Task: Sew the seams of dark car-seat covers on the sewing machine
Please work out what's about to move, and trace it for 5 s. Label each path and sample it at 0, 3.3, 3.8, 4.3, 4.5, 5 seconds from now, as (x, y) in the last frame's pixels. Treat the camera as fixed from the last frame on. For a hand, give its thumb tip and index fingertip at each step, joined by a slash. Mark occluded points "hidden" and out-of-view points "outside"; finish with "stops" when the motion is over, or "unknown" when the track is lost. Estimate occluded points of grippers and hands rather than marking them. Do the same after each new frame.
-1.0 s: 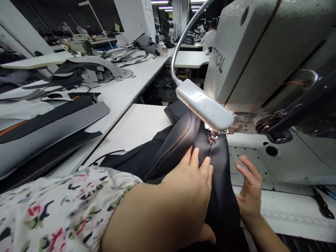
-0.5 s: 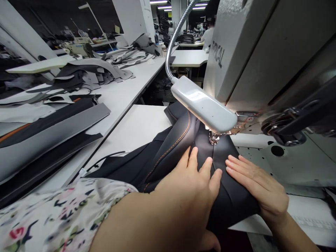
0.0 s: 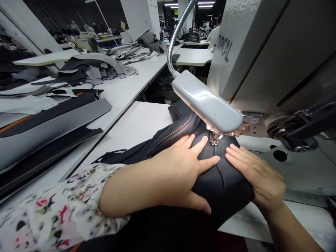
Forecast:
black car-seat cover with orange stitching: (189, 165) (173, 162) (168, 153) (166, 149) (165, 145) (161, 139)
left hand: (209, 215)/(217, 158) (215, 183)/(221, 163) (224, 201)/(217, 158) (199, 178)/(211, 172) (199, 175)/(211, 169) (197, 155)/(209, 156)

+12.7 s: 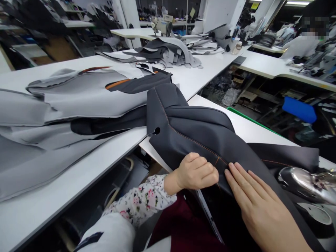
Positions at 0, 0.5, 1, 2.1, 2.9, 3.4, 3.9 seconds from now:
black car-seat cover with orange stitching: (223, 157) (245, 180) (230, 189) (241, 195) (239, 191) (248, 195) (241, 190)
left hand: (214, 167)/(214, 172) (228, 191)/(228, 198) unknown
right hand: (245, 198)/(226, 174) (299, 220)/(272, 217) (250, 198)/(246, 191) (260, 222)/(260, 222) outside unknown

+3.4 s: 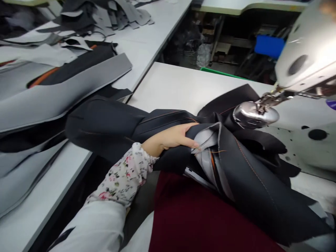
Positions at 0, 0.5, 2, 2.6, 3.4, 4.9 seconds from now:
black car-seat cover with orange stitching: (205, 143) (198, 142) (196, 138) (190, 136) (192, 142) (187, 146)
left hand: (202, 148)/(207, 132) (200, 146)/(204, 132) (198, 145)/(203, 131) (186, 149)/(196, 136) (183, 145)/(184, 138) (182, 155)/(189, 164)

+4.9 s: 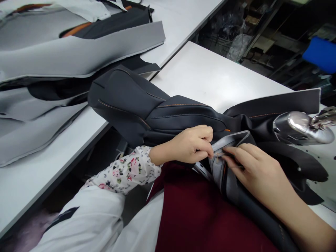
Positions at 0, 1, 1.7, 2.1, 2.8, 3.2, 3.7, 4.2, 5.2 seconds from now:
black car-seat cover with orange stitching: (213, 140) (217, 140) (223, 142) (220, 138) (221, 137) (222, 138) (219, 138) stops
thin metal thread-picking awl: hidden (251, 144) (236, 161) (229, 171) (221, 132) (231, 125) (215, 147) stops
left hand: (206, 148)/(210, 159) (216, 166)/(218, 161) (214, 153)/(213, 159) (211, 151)/(211, 156) (215, 151)/(209, 150) (208, 146)/(206, 150) (213, 144)/(206, 146) stops
right hand: (226, 159)/(225, 154) (226, 148)/(225, 152) (223, 165)/(219, 168) (224, 156)/(218, 154) (214, 135)/(214, 139) (231, 136)/(222, 137) (231, 154)/(216, 146) (229, 153)/(214, 145) (228, 153)/(213, 145)

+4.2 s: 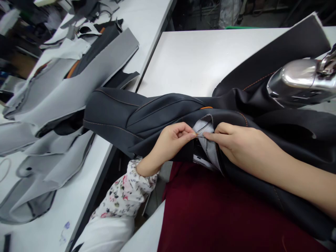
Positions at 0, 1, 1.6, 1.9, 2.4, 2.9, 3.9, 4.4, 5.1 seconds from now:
black car-seat cover with orange stitching: (205, 126) (204, 125) (204, 125) (205, 125) (204, 125) (204, 125) (202, 125) (201, 124) (198, 123)
thin metal thread-picking awl: (202, 137) (202, 137) (201, 136) (202, 136) (201, 135) (191, 119) hidden hidden (235, 127)
left hand: (199, 134)/(193, 139) (198, 134)/(193, 139) (198, 134)/(193, 139) (198, 134)/(193, 138) (199, 135)/(194, 139) (198, 134)/(192, 139) (197, 134)/(193, 139) (195, 136)/(193, 138) (200, 138)/(201, 137)
right hand: (221, 139)/(203, 135) (219, 139)/(203, 135) (218, 139)/(203, 135) (218, 138)/(202, 135) (218, 137)/(202, 135) (205, 135)/(196, 129) (207, 136)/(205, 136) (211, 140)/(208, 142) (216, 148)/(224, 150)

